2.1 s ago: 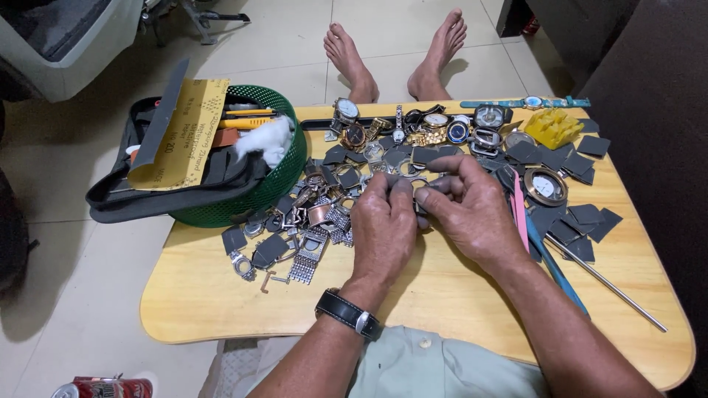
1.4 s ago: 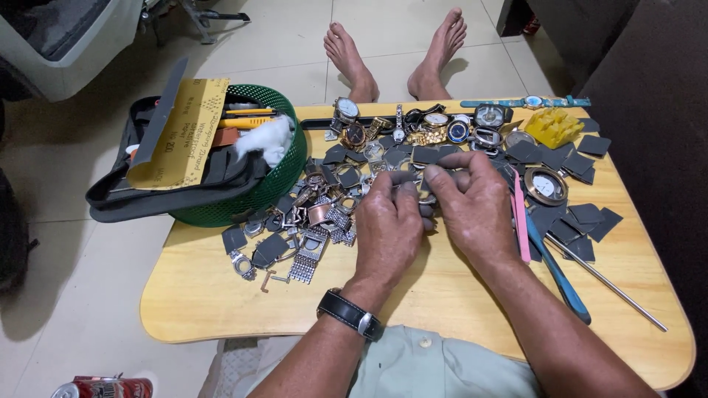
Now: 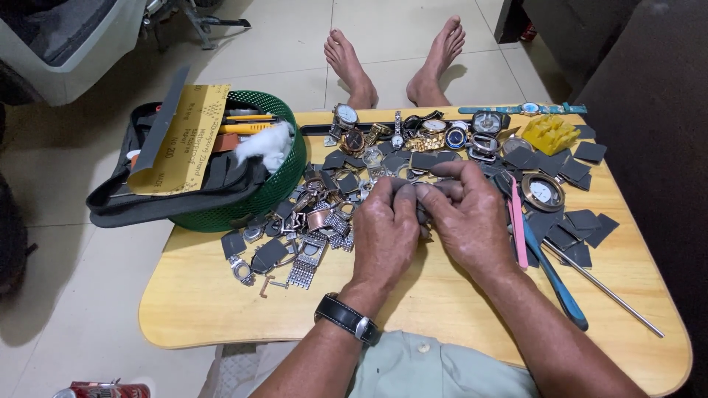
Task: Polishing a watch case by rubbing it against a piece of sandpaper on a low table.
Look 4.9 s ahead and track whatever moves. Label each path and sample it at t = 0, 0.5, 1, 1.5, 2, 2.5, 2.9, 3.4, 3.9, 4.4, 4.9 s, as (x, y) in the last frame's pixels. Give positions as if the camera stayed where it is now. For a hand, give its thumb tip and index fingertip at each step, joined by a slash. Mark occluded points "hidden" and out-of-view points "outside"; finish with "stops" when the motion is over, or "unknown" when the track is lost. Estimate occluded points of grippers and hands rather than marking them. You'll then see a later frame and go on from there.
silver metal watch case: (421, 207) (420, 205) (424, 198) (413, 192) (413, 196) (412, 198) (415, 200) (414, 198) (411, 196) (416, 192) (413, 190)
right hand: (424, 189)/(438, 167) (423, 186)/(431, 172) (434, 178)/(435, 165) (435, 180)/(439, 171) (423, 194)/(426, 176) (429, 197)/(430, 180) (434, 200)/(426, 184) (435, 199)/(433, 187) (437, 199)/(432, 189) (428, 191)/(429, 178) (429, 196)/(435, 175)

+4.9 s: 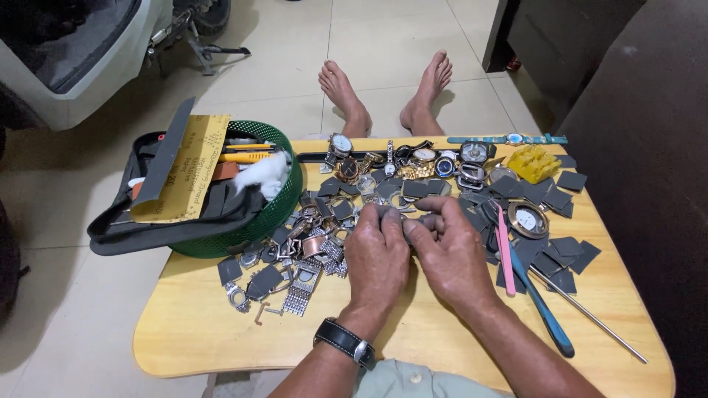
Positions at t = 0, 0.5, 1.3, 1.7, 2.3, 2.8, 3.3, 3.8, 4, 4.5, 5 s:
silver metal watch case: (403, 221) (410, 226) (409, 225) (400, 227) (421, 232) (418, 236) (423, 233) (420, 231) stops
small dark sandpaper piece: (408, 230) (419, 221) (420, 220) (414, 224) (426, 217) (422, 225) (432, 220) (426, 220) stops
left hand: (390, 212)/(398, 218) (398, 218)/(409, 224) (395, 228)/(405, 221) (385, 227)/(392, 210) (418, 231)/(418, 223) (403, 221)/(412, 225) (416, 233)/(425, 233) (412, 233)/(420, 236) (413, 235)/(418, 234) stops
right hand: (417, 227)/(423, 206) (422, 213)/(431, 201) (423, 211)/(433, 198) (418, 217)/(425, 202) (427, 205)/(433, 196) (422, 210)/(429, 199) (439, 203)/(447, 196) (430, 209)/(438, 197) (429, 213)/(436, 201) (434, 212)/(437, 199) (421, 209)/(422, 213)

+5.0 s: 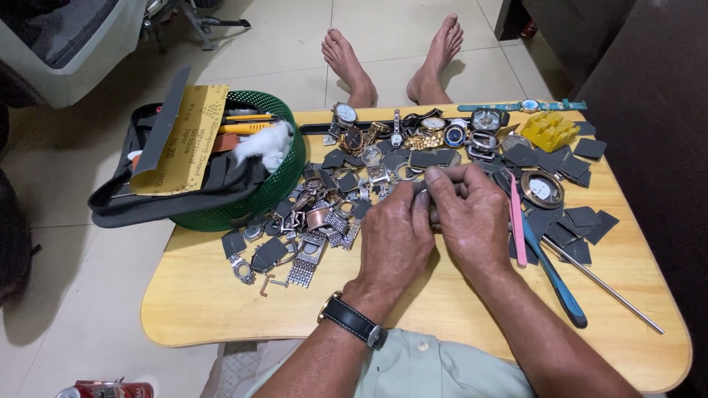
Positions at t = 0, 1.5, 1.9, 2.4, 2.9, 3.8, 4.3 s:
silver metal watch case: (428, 195) (430, 197) (431, 194) (431, 194) (427, 195) (415, 191) (414, 190)
small dark sandpaper piece: (431, 186) (436, 187) (436, 195) (439, 186) (432, 187) (421, 198) (420, 206)
left hand: (419, 196)/(427, 197) (421, 200)/(429, 202) (418, 192)/(427, 197) (418, 191)/(428, 198) (410, 190)/(428, 194) (397, 183)/(416, 197) (400, 179)/(412, 194)
right hand: (430, 174)/(431, 179) (439, 177)/(445, 166) (444, 177)/(441, 168) (449, 173)/(449, 163) (436, 175)/(437, 166) (424, 191)/(426, 177) (422, 188)/(429, 179)

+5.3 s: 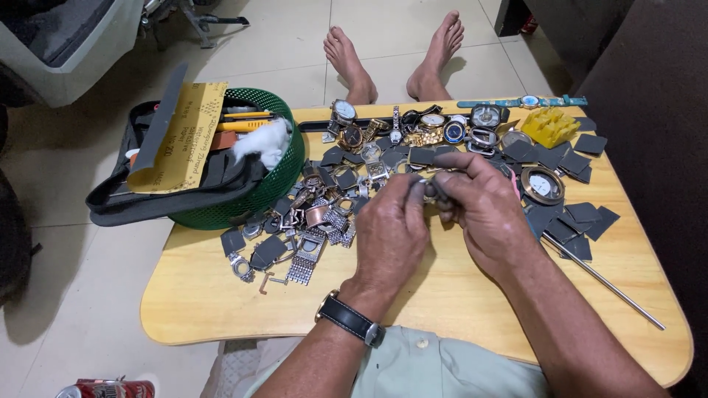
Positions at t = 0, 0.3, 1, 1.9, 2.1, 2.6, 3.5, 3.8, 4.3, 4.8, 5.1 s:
silver metal watch case: (428, 191) (428, 191) (413, 193) (426, 195) (422, 192) (429, 197) (419, 198) stops
small dark sandpaper piece: (439, 188) (440, 188) (423, 200) (432, 189) (430, 191) (433, 187) (424, 193) (421, 191) (428, 186) stops
left hand: (413, 187)/(424, 183) (414, 186)/(423, 179) (400, 191)/(408, 182) (410, 191)/(422, 183) (407, 188)/(417, 182) (415, 189)/(426, 190) (405, 186)/(414, 187) (407, 189)/(414, 190) (408, 189)/(420, 188) (402, 188)/(415, 185) (404, 188)/(412, 187)
right hand: (441, 176)/(441, 159) (439, 176)/(441, 162) (431, 186)/(435, 164) (435, 178)/(446, 159) (433, 181)/(436, 167) (436, 170)/(448, 163) (423, 177)/(433, 166) (425, 174)/(426, 167) (430, 172)/(442, 158) (427, 176)/(425, 161) (425, 177)/(423, 168)

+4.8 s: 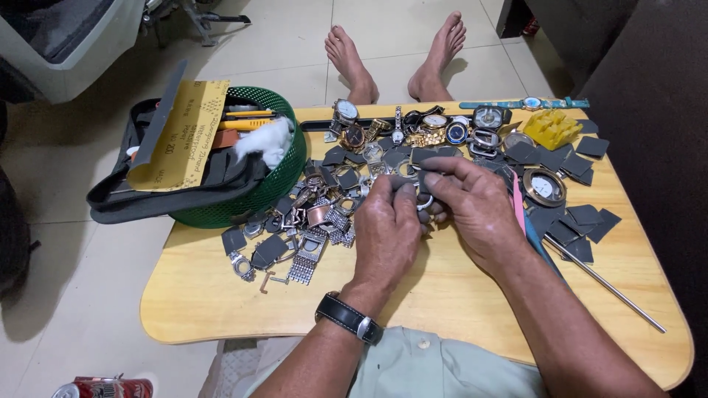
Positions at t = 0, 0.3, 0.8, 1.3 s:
silver metal watch case: (420, 196) (419, 196) (420, 197) (407, 189)
small dark sandpaper piece: (426, 184) (425, 187) (424, 193) (415, 205)
left hand: (402, 189)/(415, 186) (404, 189)/(412, 188) (401, 191)/(411, 190) (390, 185)/(396, 179)
right hand: (427, 177)/(425, 162) (426, 178)/(423, 169) (423, 179)/(426, 163) (418, 190)/(422, 169)

